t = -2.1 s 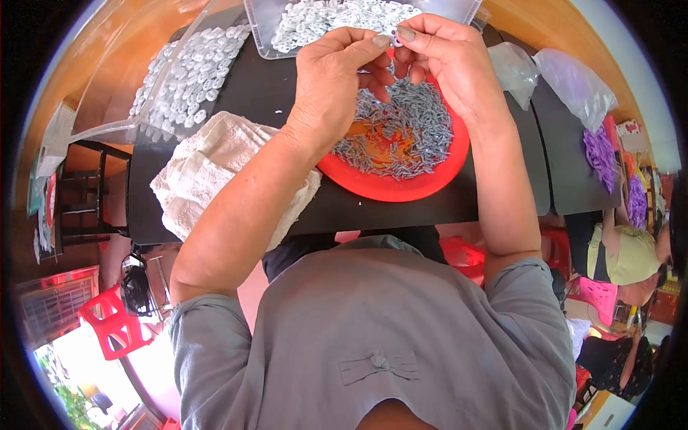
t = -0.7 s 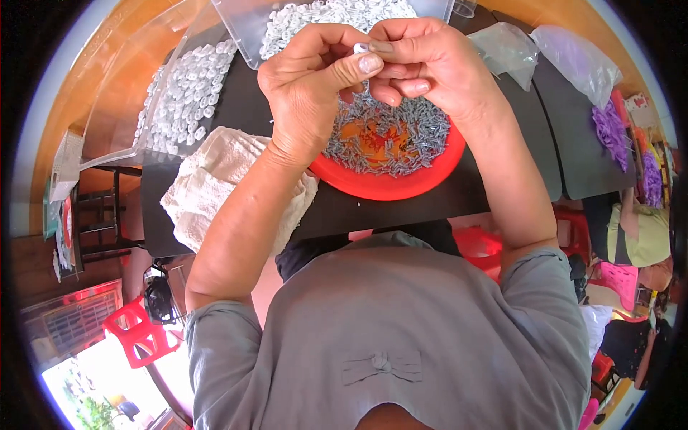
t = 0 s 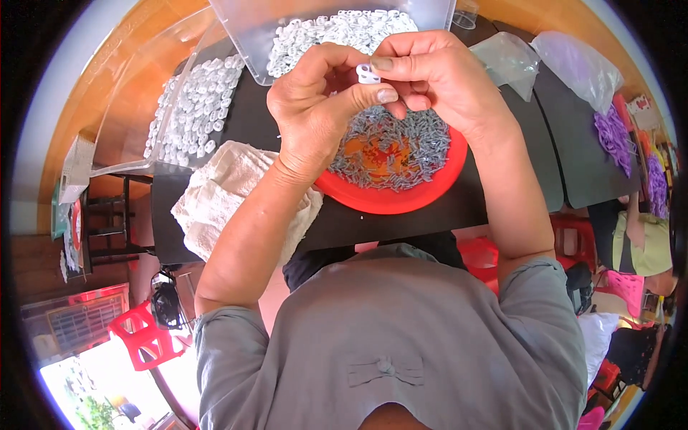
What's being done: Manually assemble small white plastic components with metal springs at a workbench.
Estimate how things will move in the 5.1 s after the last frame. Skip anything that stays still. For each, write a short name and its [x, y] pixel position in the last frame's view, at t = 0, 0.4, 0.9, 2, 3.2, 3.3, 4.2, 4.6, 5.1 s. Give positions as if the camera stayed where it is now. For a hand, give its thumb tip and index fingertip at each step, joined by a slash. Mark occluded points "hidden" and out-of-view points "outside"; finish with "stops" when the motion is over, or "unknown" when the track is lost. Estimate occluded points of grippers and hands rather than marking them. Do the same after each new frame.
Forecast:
small white plastic frame piece: hidden hidden [306, 89] hidden [372, 73] [368, 74] [370, 73] [371, 73] [361, 68]
small metal spring: hidden hidden hidden [374, 92] hidden hidden [372, 67] stops
left hand: [382, 87]/[364, 63] [379, 85]/[357, 73] [219, 27]/[206, 18] [298, 89]/[297, 86] [361, 77]/[369, 84] [357, 77]/[368, 84] [366, 73]/[366, 66] [366, 78]/[373, 81] [355, 69]/[364, 77]
right hand: [376, 62]/[376, 77] [371, 65]/[369, 83] [387, 98]/[388, 83] [382, 92]/[368, 90] [386, 68]/[375, 59] [384, 70]/[374, 60] [377, 66]/[374, 60] [377, 67]/[374, 62] [379, 64]/[380, 62]

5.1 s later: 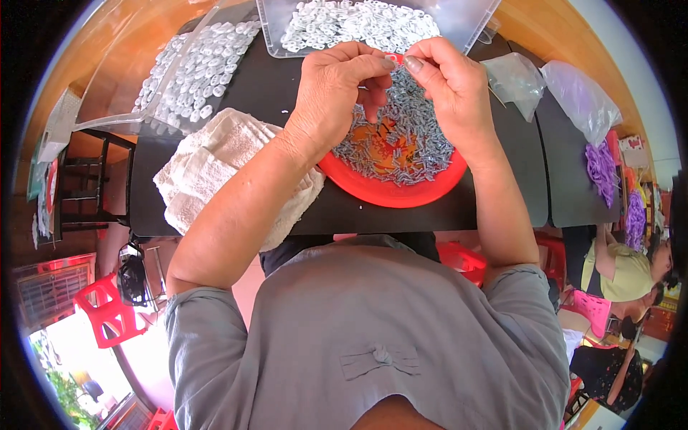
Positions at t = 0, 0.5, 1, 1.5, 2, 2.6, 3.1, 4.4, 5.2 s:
small white plastic frame piece: [391, 59] [392, 64] [387, 62] [386, 62] [388, 66] [385, 76] [384, 75] hidden [385, 59]
small metal spring: [400, 63] [398, 66] [394, 66] [394, 65] [395, 68] [389, 76] hidden hidden hidden
small white plastic housing: hidden hidden hidden hidden hidden hidden [394, 19] hidden [398, 48]
left hand: [385, 58]/[390, 68] [392, 70]/[393, 77] [385, 66]/[386, 74] [387, 66]/[385, 74] [389, 71]/[387, 79] [388, 79]/[382, 86] [382, 79]/[378, 85] [335, 39]/[349, 41] [381, 59]/[381, 70]
right hand: [410, 59]/[410, 58] [405, 64]/[409, 64] [404, 66]/[403, 61] [409, 68]/[405, 59] [407, 71]/[406, 64] [402, 79]/[396, 72] [394, 24]/[391, 17] [334, 86]/[330, 82] [409, 50]/[400, 46]

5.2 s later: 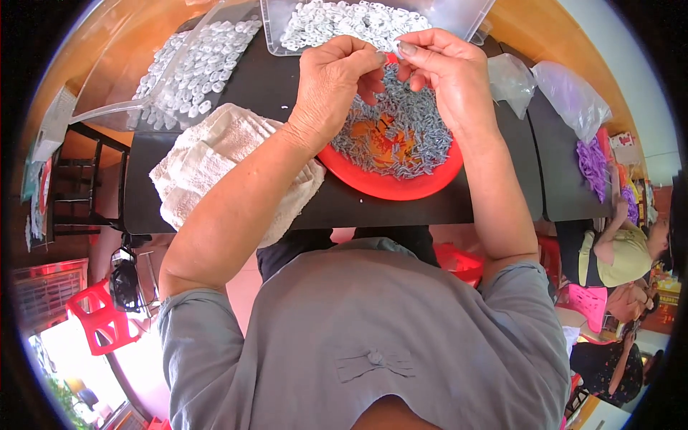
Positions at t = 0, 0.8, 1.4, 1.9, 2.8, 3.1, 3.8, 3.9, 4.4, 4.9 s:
small white plastic frame piece: [384, 56] [397, 66] [397, 68] [402, 74] [389, 70] outside hidden hidden hidden hidden
small white plastic housing: [396, 45] [400, 61] [400, 65] [405, 70] [390, 68] outside hidden hidden hidden hidden
small white plastic frame piece: hidden hidden hidden hidden hidden hidden hidden hidden [395, 52] [382, 62]
small metal spring: hidden hidden hidden hidden hidden hidden [386, 84] [388, 83] [401, 47] hidden
left hand: [380, 55]/[380, 66] [409, 73]/[398, 56] [407, 81]/[403, 57] [410, 90]/[403, 62] [405, 81]/[394, 62] outside [312, 50]/[314, 43] [313, 49]/[313, 44] [393, 54]/[394, 66] [380, 61]/[388, 69]
right hand: [407, 47]/[397, 43] [413, 55]/[403, 60] [412, 58]/[406, 76] [415, 63]/[406, 80] [407, 62]/[397, 81] [400, 93]/[403, 75] [395, 86]/[388, 85] [397, 84]/[389, 82] [411, 50]/[399, 42] [392, 59]/[385, 54]

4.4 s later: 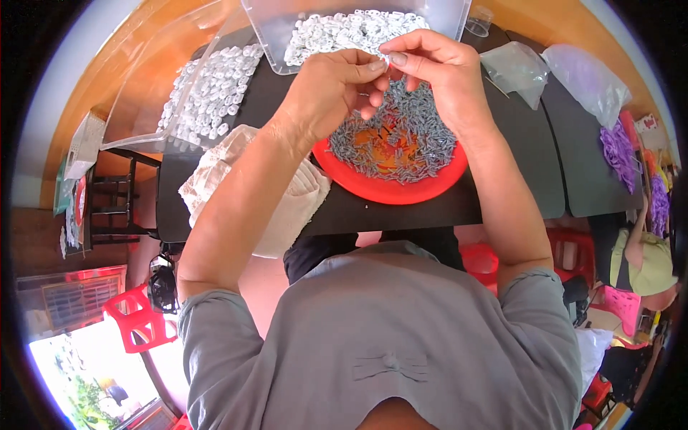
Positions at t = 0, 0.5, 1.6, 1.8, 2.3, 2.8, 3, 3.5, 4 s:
small white plastic frame piece: [384, 60] [375, 72] [376, 70] [375, 71] [365, 70] [367, 73] [368, 73] [363, 79] [362, 74]
small metal spring: [388, 55] hidden [381, 70] [380, 74] [372, 72] [374, 73] [374, 74] [369, 80] [368, 75]
left hand: [382, 63]/[386, 74] [372, 71]/[382, 78] [375, 71]/[377, 81] [376, 72]/[377, 83] [366, 72]/[371, 82] stops
right hand: [397, 56]/[385, 51] [382, 68]/[374, 64] [394, 68]/[384, 62] [392, 70]/[385, 66] [384, 68]/[376, 57] [395, 69]/[382, 63] [392, 72]/[381, 65] [384, 80]/[375, 76] [387, 76]/[375, 69]

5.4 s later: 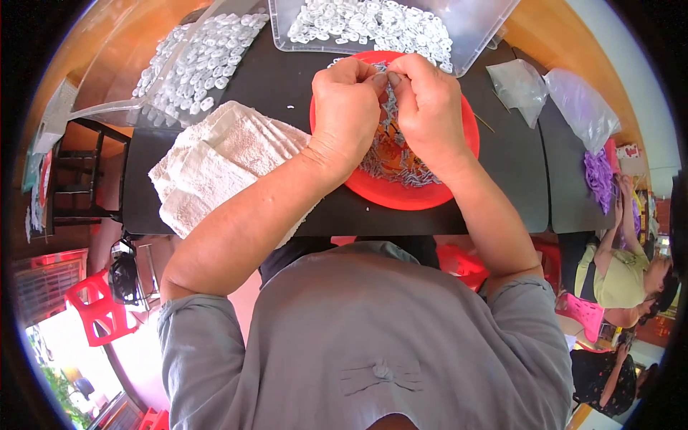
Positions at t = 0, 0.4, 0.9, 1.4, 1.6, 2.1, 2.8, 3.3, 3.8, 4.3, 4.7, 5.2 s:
small white plastic frame piece: [383, 73] [373, 65] [381, 74] [362, 51] [372, 53] [377, 61] [373, 55] [376, 51] [380, 48] [384, 54] [399, 51] [412, 76]
small white plastic housing: hidden hidden hidden hidden hidden [354, 14] [414, 31] [414, 38] [414, 45] [400, 51] [405, 51] [416, 73]
left hand: [384, 74]/[386, 82] [373, 67]/[375, 79] [381, 77]/[380, 87] [365, 53]/[367, 61] [368, 53]/[369, 61] [373, 59]/[375, 67] [371, 56]/[372, 66] [347, 39]/[364, 44] [372, 47]/[376, 54] [378, 52]/[381, 59] [393, 51]/[394, 51] [420, 93]/[418, 65]
right hand: [399, 75]/[396, 70] [385, 45]/[380, 38] [356, 8]/[355, 2] [402, 4]/[393, 6] [409, 13]/[407, 8] [355, 17]/[352, 11] [426, 32]/[412, 27] [357, 90]/[352, 82] [418, 44]/[408, 50] [408, 50]/[398, 54] [417, 48]/[407, 54] [431, 67]/[421, 83]

